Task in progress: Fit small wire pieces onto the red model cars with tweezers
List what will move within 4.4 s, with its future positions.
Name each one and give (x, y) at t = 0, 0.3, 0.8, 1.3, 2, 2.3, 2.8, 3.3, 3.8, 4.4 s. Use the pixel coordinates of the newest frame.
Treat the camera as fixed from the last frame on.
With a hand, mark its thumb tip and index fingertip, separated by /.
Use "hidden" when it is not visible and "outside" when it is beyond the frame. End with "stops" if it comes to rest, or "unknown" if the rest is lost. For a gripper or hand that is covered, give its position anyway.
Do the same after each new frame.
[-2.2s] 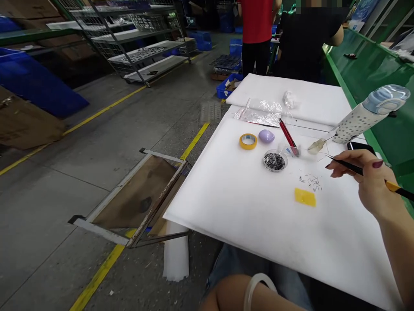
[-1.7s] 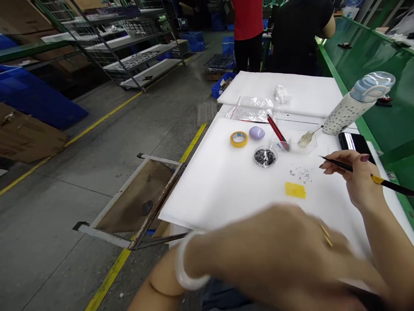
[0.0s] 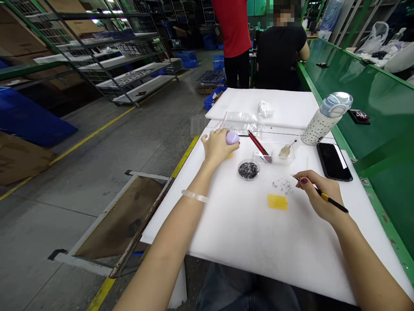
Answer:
black tweezers with yellow band: (321, 194) (321, 195) (323, 194) (321, 194) (321, 194) (321, 194) (322, 194) (322, 195) (324, 195) (330, 195)
purple oval case: (232, 137) (225, 147) stops
left hand: (238, 144)/(231, 135) (230, 153)/(224, 140) (227, 152)/(223, 140) (228, 152)/(223, 138) (226, 151)/(222, 139) (227, 154)/(221, 136) (226, 152)/(221, 137) (220, 156)/(215, 156) (227, 161)/(220, 159) (224, 155)/(218, 156)
right hand: (299, 177)/(294, 181) (298, 178)/(295, 182) (299, 178)/(296, 181) (298, 179)/(295, 183) (298, 179)/(295, 183) (298, 179)/(295, 182) (298, 180)/(295, 182) (299, 179)/(296, 182) (303, 179)/(299, 182) (307, 179)/(303, 181)

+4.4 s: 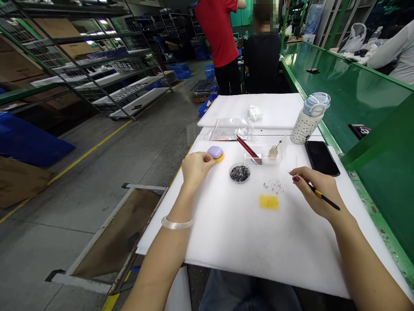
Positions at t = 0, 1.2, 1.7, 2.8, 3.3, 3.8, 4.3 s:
black tweezers with yellow band: (314, 190) (304, 184) (298, 190) (289, 187) (284, 186) (290, 187) (296, 188)
left hand: (215, 160)/(210, 161) (244, 172)/(244, 171) (252, 176)/(255, 174) (256, 179)/(265, 175) (257, 180)/(263, 175) (259, 183)/(264, 179) (254, 181)/(259, 178)
right hand: (292, 176)/(290, 179) (290, 177)/(290, 185) (288, 191)/(284, 189) (285, 192)/(275, 184) (282, 191)/(272, 184) (284, 190)/(275, 184) (287, 188)/(280, 185)

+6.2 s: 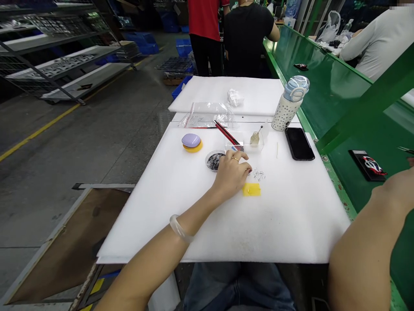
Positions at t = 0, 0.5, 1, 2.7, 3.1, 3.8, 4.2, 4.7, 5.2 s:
black tweezers with yellow band: hidden outside (386, 189) (291, 226) (284, 236) (300, 198) (273, 139) (287, 163) (279, 155)
red and white model car on black base: (369, 165) (369, 165) (384, 177) (234, 229) (232, 229) (235, 231) (235, 233) (236, 232) (239, 234)
thin glue needle with black tip: (260, 130) (260, 130) (260, 130) (258, 223) (256, 226) (274, 176) (258, 130) stops
left hand: (247, 169)/(250, 172) (238, 157)/(233, 169) (192, 177)/(191, 179) (241, 267)/(233, 203) (244, 265)/(233, 203) (239, 268)/(235, 207) (237, 283)/(234, 209) (229, 235)/(233, 205) (230, 221)/(235, 208)

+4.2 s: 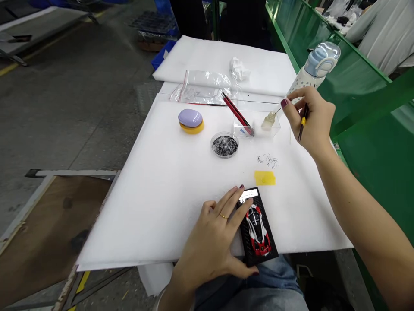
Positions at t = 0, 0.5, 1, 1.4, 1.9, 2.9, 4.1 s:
black tweezers with yellow band: (303, 121) (328, 149) (300, 141) (304, 144) (303, 145) (306, 148) (312, 161)
red and white model car on black base: (257, 227) (263, 229) stops
left hand: (257, 276)/(251, 201) (252, 231)/(252, 197) (249, 214)/(253, 199) (253, 220)/(252, 199) (252, 219)/(254, 198) (250, 219)/(253, 198) (247, 221)/(254, 200)
right hand: (283, 97)/(289, 103) (291, 142)/(288, 142) (275, 149)/(288, 148) (278, 154)/(291, 150) (277, 152)/(290, 151) (276, 154)/(291, 155) (284, 167)/(297, 169)

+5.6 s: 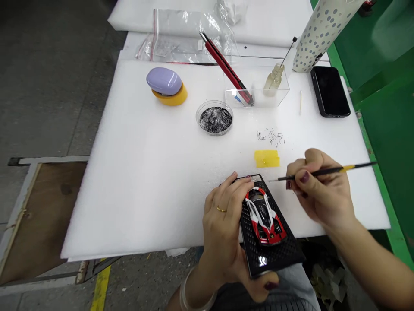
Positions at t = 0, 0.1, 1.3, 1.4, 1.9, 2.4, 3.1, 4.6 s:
black tweezers with yellow band: (327, 171) (329, 194) (323, 206) (323, 205) (322, 205) stops
left hand: (257, 221)/(254, 185) (254, 215)/(254, 185) (253, 210)/(253, 185) (254, 211)/(253, 185) (259, 216)/(255, 185) (265, 226)/(255, 185) (285, 274)/(256, 184) (259, 218)/(253, 184)
right hand: (293, 173)/(305, 178) (296, 190)/(308, 198) (287, 204)/(301, 213) stops

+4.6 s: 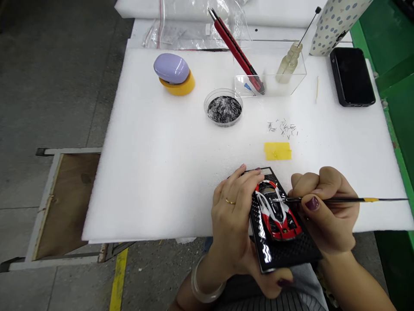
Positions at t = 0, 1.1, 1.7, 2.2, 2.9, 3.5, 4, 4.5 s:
black tweezers with yellow band: (343, 200) (343, 200) (398, 216) (375, 231) (372, 219) (371, 222) (369, 223) (350, 237)
red and white model car on black base: (279, 215) (279, 215) (294, 215) (311, 207) (306, 203) (306, 203) (304, 203) (304, 212)
left hand: (271, 212)/(264, 177) (307, 298)/(266, 177) (342, 299)/(276, 181) (346, 230)/(293, 183) (268, 194)/(266, 188) (264, 197)/(268, 195) (266, 199)/(269, 195) (263, 197)/(266, 195)
right hand: (303, 196)/(318, 206) (302, 197)/(319, 207) (387, 201)/(364, 202) (323, 220)/(343, 215) (332, 210)/(343, 207) (329, 211)/(341, 210) (328, 211)/(338, 209) (323, 226)/(342, 234)

